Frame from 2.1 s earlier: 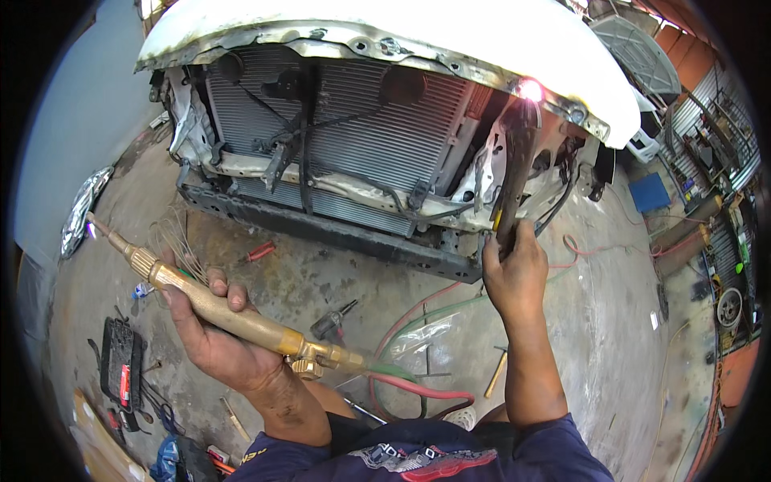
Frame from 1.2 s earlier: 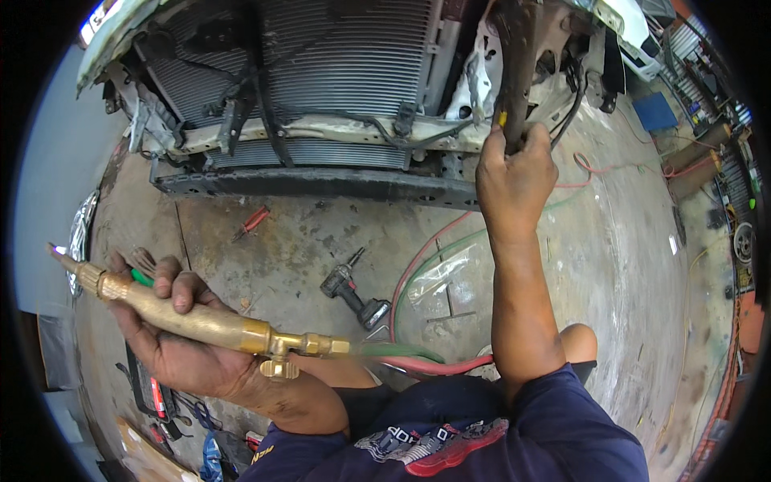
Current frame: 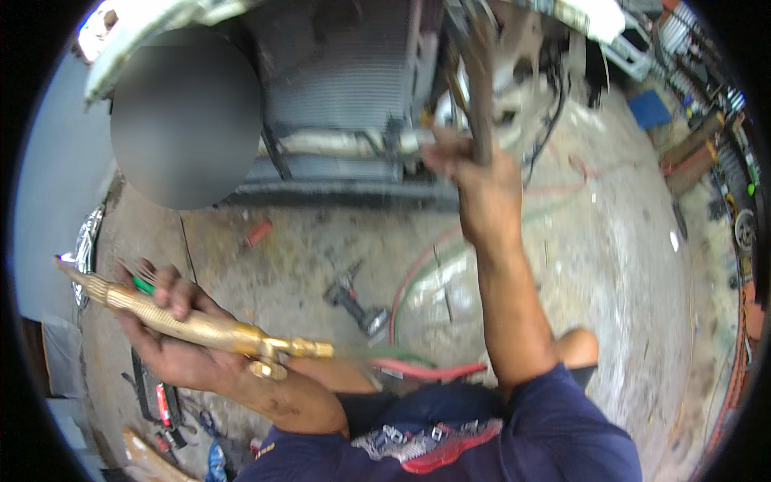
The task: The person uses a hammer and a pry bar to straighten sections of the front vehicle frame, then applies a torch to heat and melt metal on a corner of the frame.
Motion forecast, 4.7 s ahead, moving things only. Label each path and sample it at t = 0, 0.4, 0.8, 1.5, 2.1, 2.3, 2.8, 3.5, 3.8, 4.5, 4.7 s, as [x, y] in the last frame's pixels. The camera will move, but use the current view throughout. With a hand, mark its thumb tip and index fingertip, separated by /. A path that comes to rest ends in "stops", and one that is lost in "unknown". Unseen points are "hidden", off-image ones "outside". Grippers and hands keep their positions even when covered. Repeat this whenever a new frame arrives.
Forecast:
brass gas welding torch: [193, 327] [198, 311] [202, 316] [201, 344] [187, 346] [216, 329] [212, 313] [195, 317] stops
locking pliers with yellow lever: [477, 82] [483, 189] [439, 175] [378, 248] stops
wooden-handled body hammer: [523, 310] [523, 310] [523, 310] [523, 310] [527, 290] [522, 302] [592, 232] [278, 200] [210, 283] [354, 30] [356, 281]
bundle of welding filler wire: [142, 275] [146, 255] [140, 255] [126, 266] [124, 283] [151, 279] [147, 268] [134, 269] [128, 268] [130, 262] [132, 261]
left hand: [121, 316]/[119, 254] [132, 308]/[130, 253] [136, 312]/[131, 255] [111, 319]/[123, 261] [113, 317]/[123, 263] [139, 314]/[133, 260] [136, 311]/[128, 267] [133, 317]/[127, 272] [129, 316]/[125, 272] [132, 313]/[126, 266] [132, 310]/[129, 266]
right hand: [443, 156]/[441, 132] [500, 230]/[468, 174] [470, 217]/[389, 154] [482, 276]/[471, 262] [506, 320]/[513, 318] [506, 323]/[512, 322] [576, 241]/[578, 239] [488, 185]/[439, 149] [491, 225]/[447, 206] [487, 84]/[448, 53] [516, 222]/[491, 218]

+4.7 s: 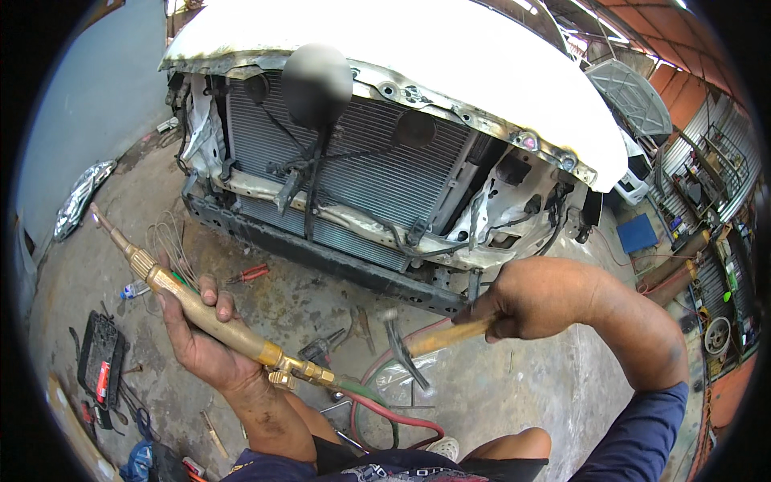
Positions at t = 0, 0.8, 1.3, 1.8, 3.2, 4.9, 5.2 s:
wooden-handled body hammer: [446, 336] [440, 302] [405, 323] [370, 238] [383, 293] [456, 231] [469, 187]
bundle of welding filler wire: [173, 251] [173, 247] [172, 251] [166, 252] [161, 261] [172, 268] [175, 263]
right hand: [503, 326]/[485, 321] [504, 305]/[473, 283] [475, 314]/[453, 304] [431, 229]/[410, 209] [452, 292]/[423, 277] [506, 260]/[489, 233] [505, 246]/[497, 219]

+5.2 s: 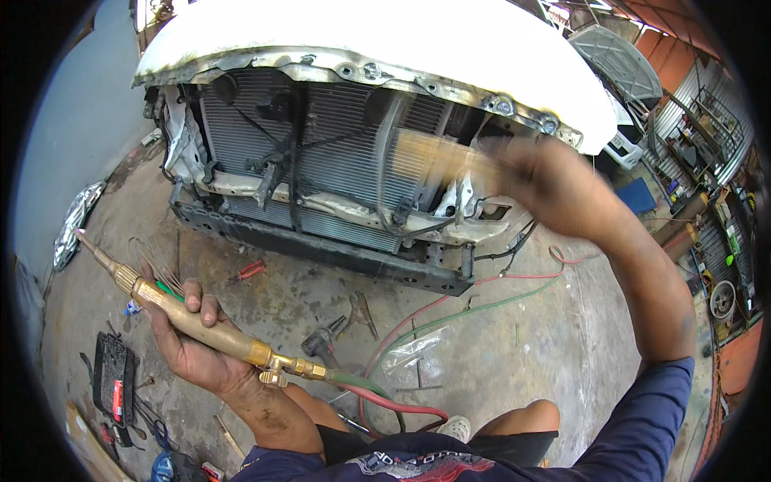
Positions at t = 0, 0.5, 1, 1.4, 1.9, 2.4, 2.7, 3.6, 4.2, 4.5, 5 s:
brass gas welding torch: [205, 330] [204, 331] [208, 338] [191, 358] [209, 419] [206, 388] [204, 450] [115, 376] [97, 367] [89, 356] [90, 348]
locking pliers with yellow lever: [360, 312] [360, 312] [360, 312] [360, 312] [366, 308] [393, 325] [579, 287] hidden [501, 57] [469, 81] [449, 104]
wooden-handled body hammer: [440, 159] [443, 240] [461, 169] [452, 366] [473, 382] stops
bundle of welding filler wire: [161, 272] [162, 271] [161, 276] [141, 273] [147, 341] [157, 340] hidden hidden hidden hidden hidden
left hand: [145, 314]/[144, 262] [150, 311]/[146, 260] [142, 314]/[147, 260] [121, 317]/[143, 273] [145, 371]/[140, 327] [179, 350]/[151, 336] [182, 417]/[165, 403] [106, 332]/[109, 338] [94, 321]/[96, 323] [92, 317]/[99, 314] [98, 313]/[103, 308]
right hand: [486, 218]/[476, 190] [507, 255]/[488, 235] [501, 224]/[493, 188] [461, 375]/[466, 371] [370, 338]/[379, 329] [403, 367]/[407, 366] [510, 405]/[491, 383] unknown

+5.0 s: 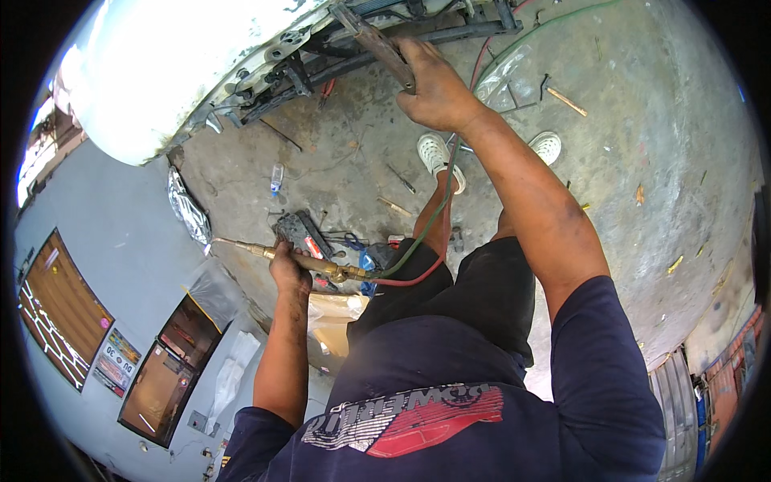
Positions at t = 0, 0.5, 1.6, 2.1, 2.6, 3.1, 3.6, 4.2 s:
brass gas welding torch: [299, 260] [299, 254] [308, 251] [306, 251] [307, 249] [307, 249] [310, 248] [323, 249]
left hand: [287, 242]/[284, 235] [291, 238]/[286, 228] [296, 234]/[290, 225] [297, 233]/[291, 224] [299, 232]/[291, 222] [301, 232]/[293, 223] [304, 230]/[296, 220] [312, 233]/[302, 222]
right hand: [399, 91]/[393, 41] [404, 94]/[399, 39] [408, 91]/[402, 39] [402, 90]/[395, 44] [395, 88]/[391, 36] [389, 80]/[388, 38] [392, 79]/[397, 52] [411, 54]/[428, 48]

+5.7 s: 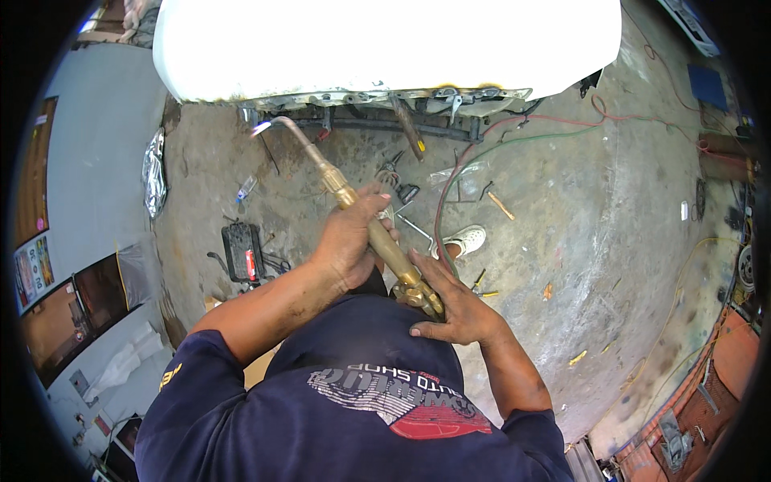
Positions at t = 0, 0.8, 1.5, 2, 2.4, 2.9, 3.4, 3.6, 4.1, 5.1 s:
brass gas welding torch: [378, 236] [474, 239] [396, 207] [382, 193] [384, 191] stops
bundle of welding filler wire: [387, 193] [365, 193] [353, 99] [362, 97] [366, 104] stops
left hand: [384, 197]/[378, 189] [369, 200]/[371, 187] [332, 102]/[337, 99] [346, 100]/[347, 102] [351, 103]/[355, 105] stops
right hand: [411, 335]/[412, 251] [446, 319]/[461, 273] [341, 271]/[363, 243] [332, 253]/[353, 226] [337, 255]/[358, 225] [340, 255]/[361, 224] stops

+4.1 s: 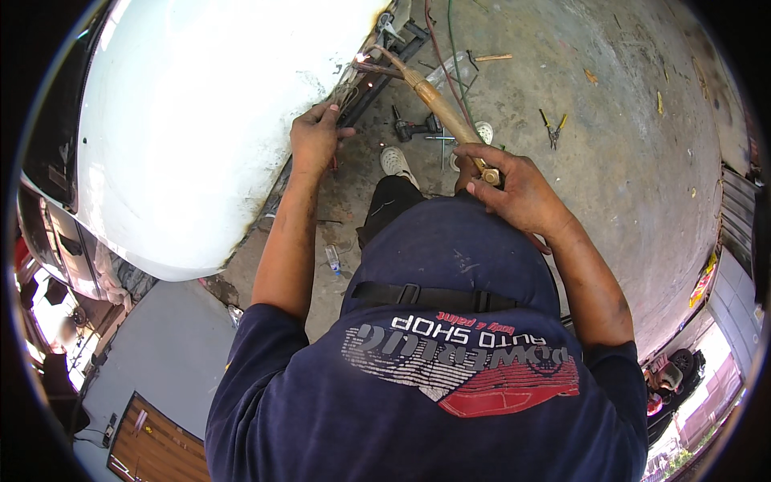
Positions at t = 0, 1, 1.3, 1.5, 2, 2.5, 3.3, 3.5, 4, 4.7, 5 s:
brass gas welding torch: [446, 114] [446, 114] [445, 115] [445, 114] [446, 115] [446, 115] [447, 115] [447, 115] [447, 115] [452, 115] [492, 121]
right hand: [473, 188]/[459, 152] [471, 187]/[458, 152] [470, 188]/[457, 153] [470, 189]/[457, 152] [470, 189]/[458, 154] [471, 188]/[457, 152] [471, 187]/[458, 152] [470, 187]/[457, 152] [472, 189]/[457, 153] [477, 190]/[462, 154] [513, 198]/[499, 158]

